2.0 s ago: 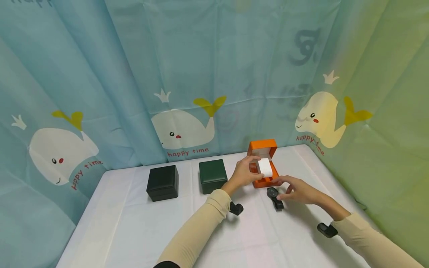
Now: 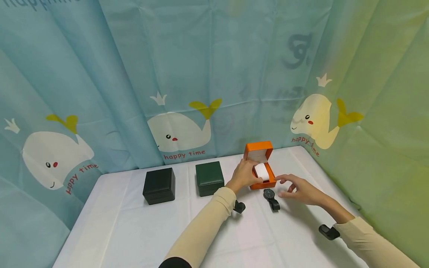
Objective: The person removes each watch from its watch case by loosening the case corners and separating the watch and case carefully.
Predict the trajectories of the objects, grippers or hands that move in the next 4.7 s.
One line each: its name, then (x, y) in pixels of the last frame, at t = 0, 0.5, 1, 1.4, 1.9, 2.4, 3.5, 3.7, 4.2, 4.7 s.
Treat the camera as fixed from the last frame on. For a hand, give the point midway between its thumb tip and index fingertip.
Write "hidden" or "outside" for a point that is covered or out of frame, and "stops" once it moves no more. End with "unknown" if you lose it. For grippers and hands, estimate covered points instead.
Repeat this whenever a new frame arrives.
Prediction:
left hand: (262, 173) (261, 176) (261, 174) (260, 174) (261, 172) (258, 173) (246, 173) (241, 172) (226, 174) (209, 176)
right hand: (278, 188) (278, 187) (277, 187) (276, 186) (276, 185) (274, 185) (266, 179) (263, 178) (253, 176) (243, 174)

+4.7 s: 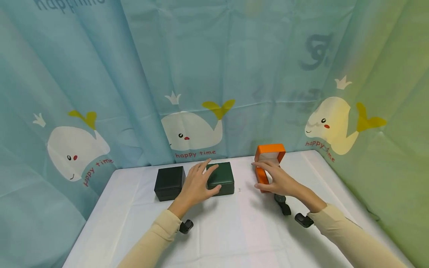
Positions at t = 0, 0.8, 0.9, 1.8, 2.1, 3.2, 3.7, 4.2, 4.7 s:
left hand: (219, 176) (206, 180) (205, 180) (206, 180) (208, 180) (210, 180) stops
right hand: (254, 175) (243, 175) (242, 175) (228, 173) (225, 173) (222, 174) stops

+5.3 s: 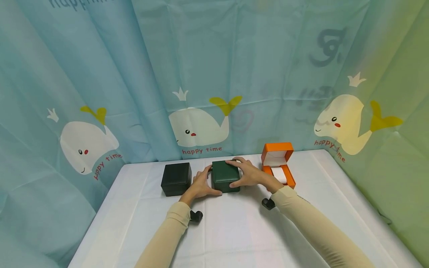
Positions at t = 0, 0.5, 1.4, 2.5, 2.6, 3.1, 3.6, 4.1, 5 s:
right hand: (228, 174) (227, 174) (227, 174) (227, 168) (228, 166) (228, 158) (229, 147) (229, 147) (233, 145)

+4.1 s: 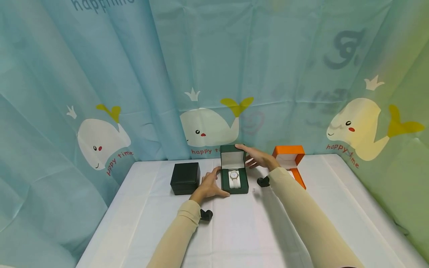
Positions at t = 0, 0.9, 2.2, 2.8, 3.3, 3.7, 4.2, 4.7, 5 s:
right hand: (239, 148) (243, 146) (247, 163) (242, 171) (241, 175) stops

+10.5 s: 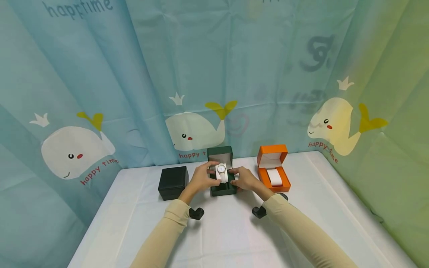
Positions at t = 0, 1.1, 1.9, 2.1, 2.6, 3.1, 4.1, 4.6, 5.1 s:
right hand: (229, 178) (230, 178) (230, 173) (230, 171) (228, 169) (223, 170) stops

